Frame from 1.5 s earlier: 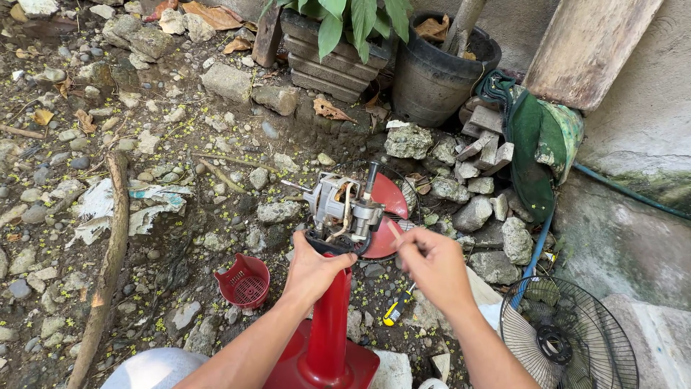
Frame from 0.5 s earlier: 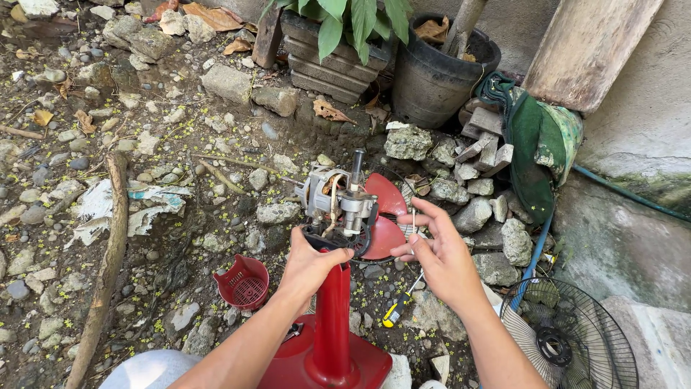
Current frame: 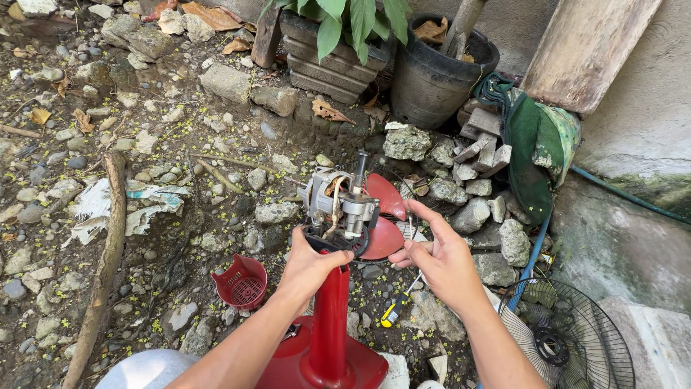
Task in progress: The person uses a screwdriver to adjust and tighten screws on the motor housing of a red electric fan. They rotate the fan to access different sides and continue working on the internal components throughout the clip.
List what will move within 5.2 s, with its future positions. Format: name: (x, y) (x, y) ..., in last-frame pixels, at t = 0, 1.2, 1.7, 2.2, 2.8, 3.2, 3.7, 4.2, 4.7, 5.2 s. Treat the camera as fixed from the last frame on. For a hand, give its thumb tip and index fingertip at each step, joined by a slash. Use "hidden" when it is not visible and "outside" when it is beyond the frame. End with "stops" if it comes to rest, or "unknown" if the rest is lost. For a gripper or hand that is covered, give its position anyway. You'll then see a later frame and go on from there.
red electric fan stand with exposed motor: (334, 281) (331, 282) (331, 282) (331, 290) (296, 225) (297, 209) (325, 246) (335, 254) (344, 270) (332, 294)
thin white stick tool: (411, 227) (427, 219) (418, 222) (404, 223) (430, 204) hidden hidden hidden hidden hidden
left hand: (351, 256)/(321, 230) (347, 260)/(323, 229) (349, 263)/(326, 232) (351, 275)/(323, 229) (309, 204)/(276, 159) (325, 202)/(277, 130) (350, 263)/(316, 209) (356, 270)/(333, 203) (375, 282)/(358, 219) (344, 298)/(334, 256)
right hand: (405, 242)/(408, 201) (430, 230)/(425, 208) (419, 237)/(421, 198) (418, 232)/(403, 223) (443, 213)/(436, 198) (441, 218)/(428, 208) (399, 236)/(379, 225) (408, 248)/(393, 227) (398, 261)/(386, 241) (369, 287)/(364, 268)

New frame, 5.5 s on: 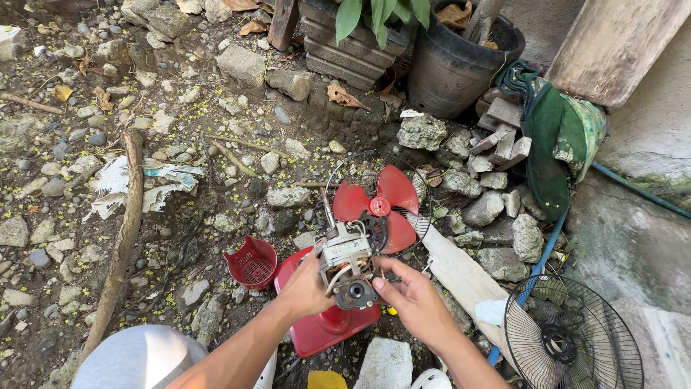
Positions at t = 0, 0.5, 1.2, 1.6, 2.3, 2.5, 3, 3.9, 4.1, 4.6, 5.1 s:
red electric fan stand with exposed motor: (339, 283) (332, 286) (331, 295) (337, 288) (336, 281) (338, 284) (335, 279) (328, 277) (327, 276) stops
thin white stick tool: hidden hidden hidden hidden hidden hidden hidden (383, 287) (383, 283) (370, 282) (362, 286)
left hand: (348, 290)/(343, 247) (347, 299)/(337, 248) (327, 284)/(342, 292) (352, 253)/(345, 257) (348, 247)/(323, 238) (327, 229)/(315, 227) (355, 310)/(334, 268) (334, 293)/(342, 272) stops
right hand: (375, 282)/(367, 265) (372, 285)/(371, 267) (372, 302)/(367, 284) (381, 285)/(377, 270) (372, 283)/(371, 267) (375, 288)/(376, 271) (369, 283)/(369, 266) (395, 296)/(391, 292) (397, 289)/(387, 282) (388, 294)/(383, 290) (377, 298)/(375, 297)

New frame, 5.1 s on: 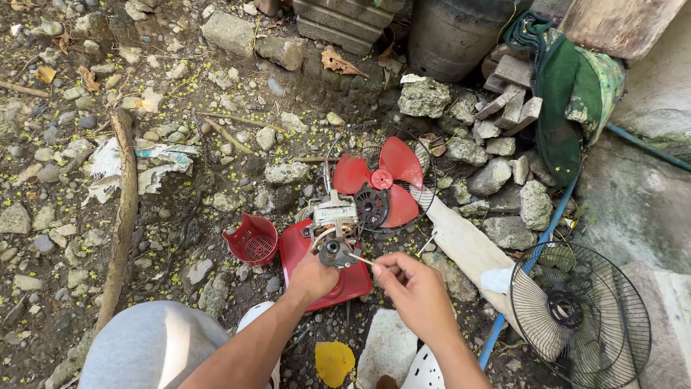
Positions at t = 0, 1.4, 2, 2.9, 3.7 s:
thin white stick tool: (362, 259) (358, 256) (376, 262) (367, 242) (364, 231)
right hand: (377, 271)/(376, 270) (369, 271)/(370, 269) (388, 269)/(388, 269) (371, 247)/(369, 239) (366, 234)/(368, 230)

